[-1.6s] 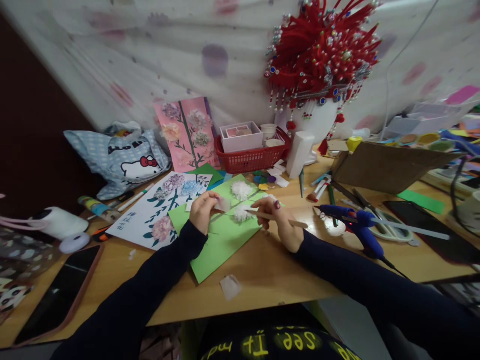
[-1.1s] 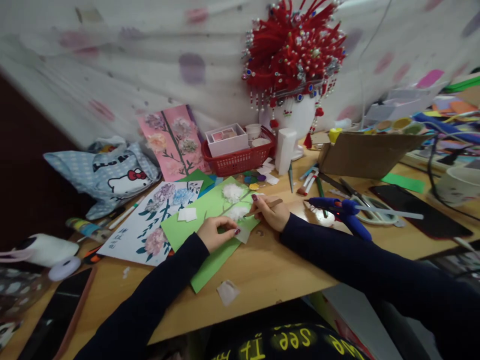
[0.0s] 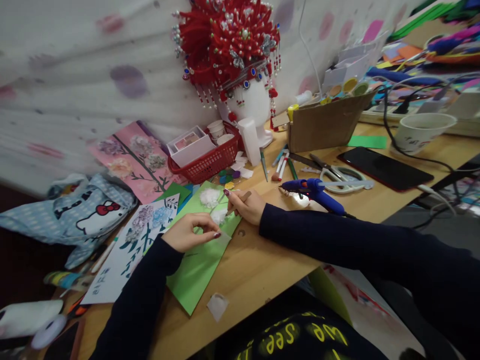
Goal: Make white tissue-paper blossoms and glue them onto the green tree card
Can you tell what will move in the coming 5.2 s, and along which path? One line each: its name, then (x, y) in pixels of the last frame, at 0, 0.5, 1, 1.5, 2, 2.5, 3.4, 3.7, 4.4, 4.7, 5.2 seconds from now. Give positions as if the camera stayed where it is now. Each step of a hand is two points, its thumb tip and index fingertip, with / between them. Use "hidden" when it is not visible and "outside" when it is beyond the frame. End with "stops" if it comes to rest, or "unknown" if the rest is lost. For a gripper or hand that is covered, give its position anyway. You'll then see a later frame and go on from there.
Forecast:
wooden craft stick: (239, 203) (247, 196) (242, 203) (242, 210) (238, 211) (242, 200) (238, 207) (238, 206) (239, 202) (238, 209) (236, 215)
white tissue square: (223, 240) (229, 217) hidden hidden hidden hidden hidden hidden hidden hidden hidden
white tissue square: (217, 306) (217, 306) (217, 306) (217, 306) (217, 306) (217, 306) (218, 305) (215, 270) (225, 219) (221, 213) hidden
left hand: (220, 233)/(219, 237) (225, 215)/(225, 217) (205, 224)/(206, 215) (207, 231)/(212, 220) (210, 229)/(212, 219) (208, 232)/(212, 221) (223, 300)/(221, 289) (215, 264)/(213, 260) (218, 219)/(218, 221) (216, 217)/(215, 218) (214, 243)/(206, 221)
right hand: (224, 191)/(229, 211) (234, 181)/(235, 205) (225, 194)/(232, 212) (222, 203)/(231, 216) (218, 207)/(230, 216) (228, 187)/(234, 206) (222, 196)/(229, 213) (220, 198)/(229, 214) (227, 188)/(230, 206) (221, 199)/(228, 215) (217, 215)/(235, 222)

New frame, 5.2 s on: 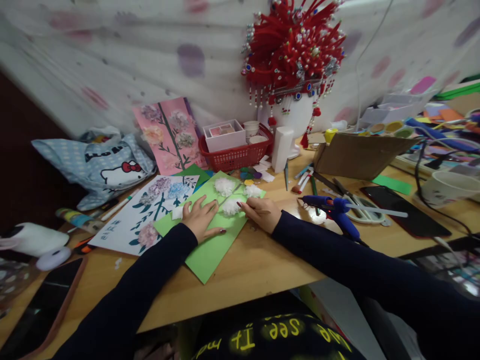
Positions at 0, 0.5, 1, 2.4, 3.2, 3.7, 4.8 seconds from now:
wooden craft stick: (257, 209) (255, 211) (265, 199) (253, 197) (257, 224) (254, 233) (254, 225)
white tissue square: hidden hidden hidden (182, 210) (225, 212) (233, 229) (233, 218)
left hand: (223, 229)/(220, 207) (224, 229)/(221, 207) (190, 199)/(193, 192) (176, 195)/(181, 190) (224, 213)/(215, 216) (239, 239)/(223, 233) (226, 223)/(233, 218)
right hand: (240, 204)/(252, 216) (237, 205)/(251, 216) (258, 183)/(253, 202) (254, 192)/(245, 197) (243, 215)/(238, 227) (237, 232)/(235, 238) (240, 224)/(232, 224)

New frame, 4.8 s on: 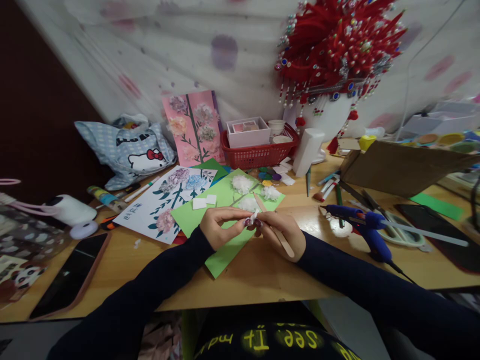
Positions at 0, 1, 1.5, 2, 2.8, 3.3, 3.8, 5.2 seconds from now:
wooden craft stick: (275, 228) (268, 241) (291, 210) (280, 205) (288, 205) (278, 208) (275, 223) (280, 203)
white tissue square: (253, 218) (218, 197) (229, 201) (245, 228) (253, 212) hidden hidden hidden
white tissue square: hidden (241, 231) (234, 244) stops
left hand: (246, 221)/(253, 218) (214, 195)/(213, 194) (228, 196)/(223, 197) (245, 221)/(242, 222) (250, 207)/(250, 208) (233, 205)/(239, 200) (232, 215)/(238, 207) (240, 238)/(235, 235)
right hand: (260, 225)/(252, 224) (251, 237)/(246, 236) (291, 195)/(266, 209) (270, 191)/(262, 208) (280, 187)/(268, 206) (265, 197)/(262, 212) (257, 215)/(271, 226) (273, 188)/(266, 203)

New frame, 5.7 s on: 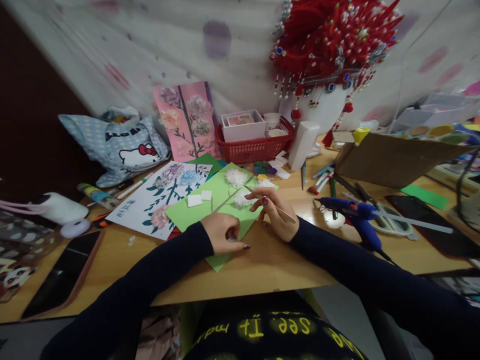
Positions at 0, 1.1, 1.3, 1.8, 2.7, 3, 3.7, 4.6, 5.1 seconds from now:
wooden craft stick: (277, 208) (269, 212) (264, 218) (266, 218) (269, 213) (266, 223) (269, 202) (274, 201) (271, 207)
white tissue square: (235, 241) (235, 227) (242, 222) (241, 215) (245, 208) (240, 224) (245, 247) stops
white tissue square: hidden hidden hidden hidden (234, 202) (221, 194) (238, 217) (246, 205) (247, 202)
left hand: (246, 246)/(234, 239) (233, 231)/(233, 230) (238, 224)/(238, 223) (236, 217)/(233, 214) (229, 202)/(223, 202) (215, 194)/(211, 192) (240, 215)/(234, 211) (244, 205)/(241, 203) (244, 204)/(242, 203)
right hand: (264, 197)/(254, 194) (256, 206)/(251, 212) (246, 223)/(254, 223) (249, 221)/(258, 220) (254, 216)/(261, 215) (249, 227)/(259, 226) (273, 184)/(266, 205) (280, 180)/(271, 201) (268, 194)/(270, 211)

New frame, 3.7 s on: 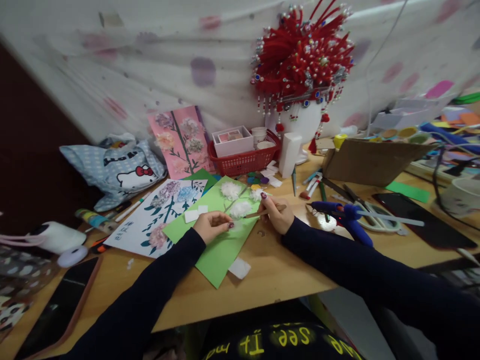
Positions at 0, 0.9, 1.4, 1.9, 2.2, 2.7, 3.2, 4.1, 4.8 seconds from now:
wooden craft stick: (263, 212) (267, 210) (265, 216) (263, 220) (260, 228) (256, 218) (267, 202) (267, 207) (260, 224)
white tissue square: (239, 268) (239, 268) (239, 268) (239, 268) (239, 268) (239, 268) (239, 268) (248, 246) (241, 217)
white tissue square: (235, 229) (242, 216) (243, 213) hidden hidden hidden hidden hidden hidden
left hand: (236, 227)/(230, 223) (240, 216)/(237, 214) (240, 215)/(238, 215) (235, 227)/(231, 203) (237, 235)/(234, 208) (236, 236)/(234, 207) (236, 236)/(234, 207) (249, 246)/(242, 241) (245, 223)/(233, 213)
right hand: (263, 194)/(261, 215) (270, 190)/(264, 211) (260, 204)/(264, 220) (251, 214)/(261, 224) (246, 223)/(261, 232) (241, 213)/(260, 223) (252, 191)/(256, 208) (254, 196)/(255, 212) (248, 222)/(249, 228)

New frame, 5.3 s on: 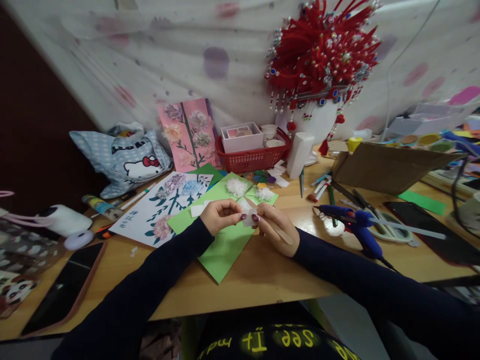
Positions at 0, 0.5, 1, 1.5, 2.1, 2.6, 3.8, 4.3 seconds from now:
wooden craft stick: (270, 222) (279, 228) (276, 234) (276, 234) (275, 233) (278, 223) (269, 213) (273, 206)
white tissue square: (250, 217) (250, 215) (252, 227) (252, 227) (251, 229) (250, 210) (226, 263) (226, 263)
white tissue square: hidden hidden hidden hidden hidden (238, 212) (230, 200) (239, 232)
left hand: (249, 218)/(240, 217) (250, 219)/(239, 219) (254, 233)/(244, 229) (255, 235)/(244, 230) (256, 228)/(244, 226) (236, 206)/(230, 208) (227, 198)/(220, 191) (237, 227)/(235, 214)
right hand: (256, 217)/(258, 226) (264, 219)/(261, 233) (256, 228)/(253, 235) (256, 226)/(255, 235) (256, 227)/(251, 233) (260, 214)/(257, 222) (263, 207)/(256, 209) (263, 196)/(261, 212)

